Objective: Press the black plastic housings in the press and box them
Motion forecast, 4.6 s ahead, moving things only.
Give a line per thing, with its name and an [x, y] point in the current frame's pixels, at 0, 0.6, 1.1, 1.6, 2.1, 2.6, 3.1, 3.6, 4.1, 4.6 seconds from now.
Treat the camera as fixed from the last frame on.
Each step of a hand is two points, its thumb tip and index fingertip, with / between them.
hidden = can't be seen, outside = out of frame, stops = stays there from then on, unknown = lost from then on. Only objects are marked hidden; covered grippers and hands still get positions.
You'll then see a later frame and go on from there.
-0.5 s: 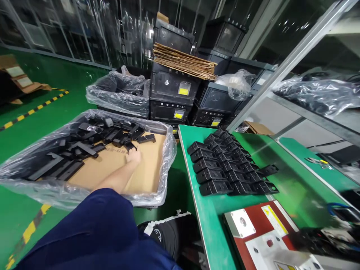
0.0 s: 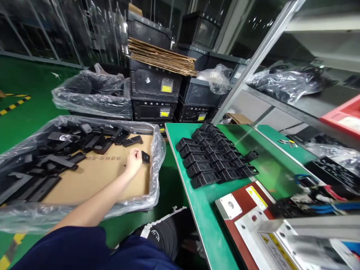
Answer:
ribbed black plastic housing: [143, 157] [222, 227] outside [352, 260] [346, 257] [348, 259] [348, 259] [342, 261] [350, 262] [342, 256]
left hand: [143, 150]/[141, 151] [210, 195]/[209, 197] outside/[340, 265] [342, 228]/[341, 236] [336, 222]/[341, 234] [333, 221]/[337, 231] [329, 220]/[339, 235] [330, 222]/[336, 234] [323, 237]/[326, 227] [224, 220]/[235, 219]

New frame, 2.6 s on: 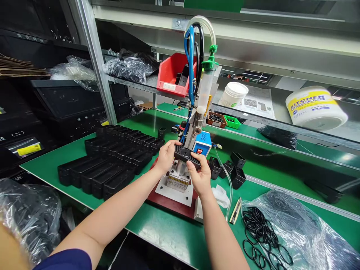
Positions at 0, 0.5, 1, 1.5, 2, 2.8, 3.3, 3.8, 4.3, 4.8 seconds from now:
black rubber ring: hidden hidden hidden hidden [259, 252] [210, 168] [186, 154] stops
left hand: [174, 143]/[180, 146] [175, 144]/[182, 147] [175, 144]/[183, 147] [172, 156]/[174, 148] [141, 197]/[145, 189] stops
right hand: [189, 162]/[190, 155] [188, 161]/[190, 155] [188, 166]/[192, 160] [196, 167]/[199, 156] [253, 249]/[256, 249] [214, 177]/[212, 174] [187, 157]/[183, 155] [182, 159]/[182, 151] [178, 163]/[180, 152] [200, 198]/[202, 188]

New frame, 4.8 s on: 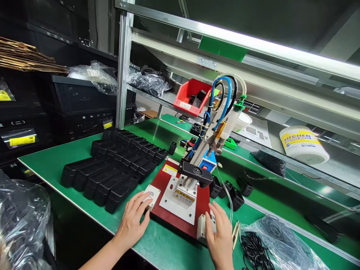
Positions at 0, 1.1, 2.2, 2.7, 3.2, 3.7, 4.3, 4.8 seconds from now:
left hand: [146, 209]/[153, 200] [149, 208]/[155, 199] [151, 206]/[156, 199] stops
right hand: [207, 217]/[209, 206] [206, 240]/[206, 230] [199, 239]/[204, 229] stops

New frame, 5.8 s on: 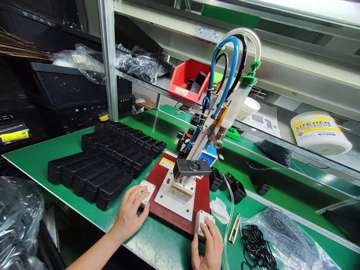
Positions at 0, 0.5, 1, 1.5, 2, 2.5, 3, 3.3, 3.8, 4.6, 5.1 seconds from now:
ribbed black plastic housing: [193, 168] [193, 168] [193, 168] [193, 168] [192, 167] [193, 168] [193, 167] [193, 168] [193, 167] [199, 214] [193, 233]
black rubber ring: [194, 166] [194, 166] [194, 166] [194, 166] [194, 165] [194, 165] [194, 165] [194, 165] [194, 164] [200, 212] [194, 230]
left hand: [145, 201]/[150, 194] [145, 202]/[150, 194] [144, 202]/[149, 194] [144, 203]/[149, 195] [184, 176]/[180, 158] [190, 176]/[186, 161] [189, 175]/[186, 162] [192, 174]/[186, 161] [191, 172]/[184, 159] [192, 229]/[187, 200] [187, 255]/[180, 220]
right hand: [196, 234]/[201, 223] [197, 235]/[201, 224] [196, 234]/[201, 223] [196, 234]/[201, 223] [197, 236]/[201, 225] [197, 235]/[201, 225] [198, 236]/[202, 226] [197, 236]/[202, 226] [198, 237]/[202, 227] [198, 236]/[202, 225] [218, 243]/[216, 226]

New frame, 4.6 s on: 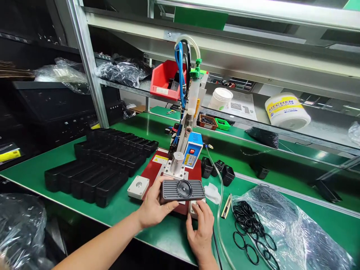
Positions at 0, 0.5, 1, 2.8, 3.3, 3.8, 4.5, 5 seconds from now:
ribbed black plastic housing: [183, 191] [183, 208] [198, 236] outside outside outside outside [206, 268]
black rubber ring: [184, 189] [184, 206] [199, 234] outside outside outside outside [207, 256]
left hand: [177, 202]/[172, 181] [176, 224]/[169, 201] [197, 267]/[196, 228] outside unknown
right hand: [190, 214]/[193, 204] [204, 213]/[203, 201] [217, 223]/[214, 214] unknown

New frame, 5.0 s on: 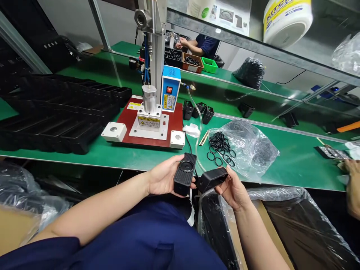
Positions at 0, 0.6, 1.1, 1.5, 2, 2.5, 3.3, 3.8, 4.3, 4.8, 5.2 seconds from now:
black plastic housing shell: [213, 179] [196, 186] [188, 186] [187, 182] [189, 178] [186, 181] [185, 187] [185, 189] [181, 192] [184, 174] [181, 176]
ribbed black plastic housing: [185, 173] [186, 183] [182, 183] [182, 178] [182, 177] [179, 181] [179, 187] [181, 186] [180, 189] [183, 168] [181, 171]
left hand: [185, 154]/[195, 174] [193, 186]/[195, 181] unknown
right hand: [225, 166]/[220, 172] [198, 166]/[207, 180] [191, 168]/[195, 172] [193, 171]/[194, 167] [189, 173]/[192, 163] [183, 181]/[191, 171] [182, 192]/[186, 173] [189, 192]/[181, 178] [184, 194]/[180, 187] [189, 179]/[193, 170] [187, 180]/[190, 172]

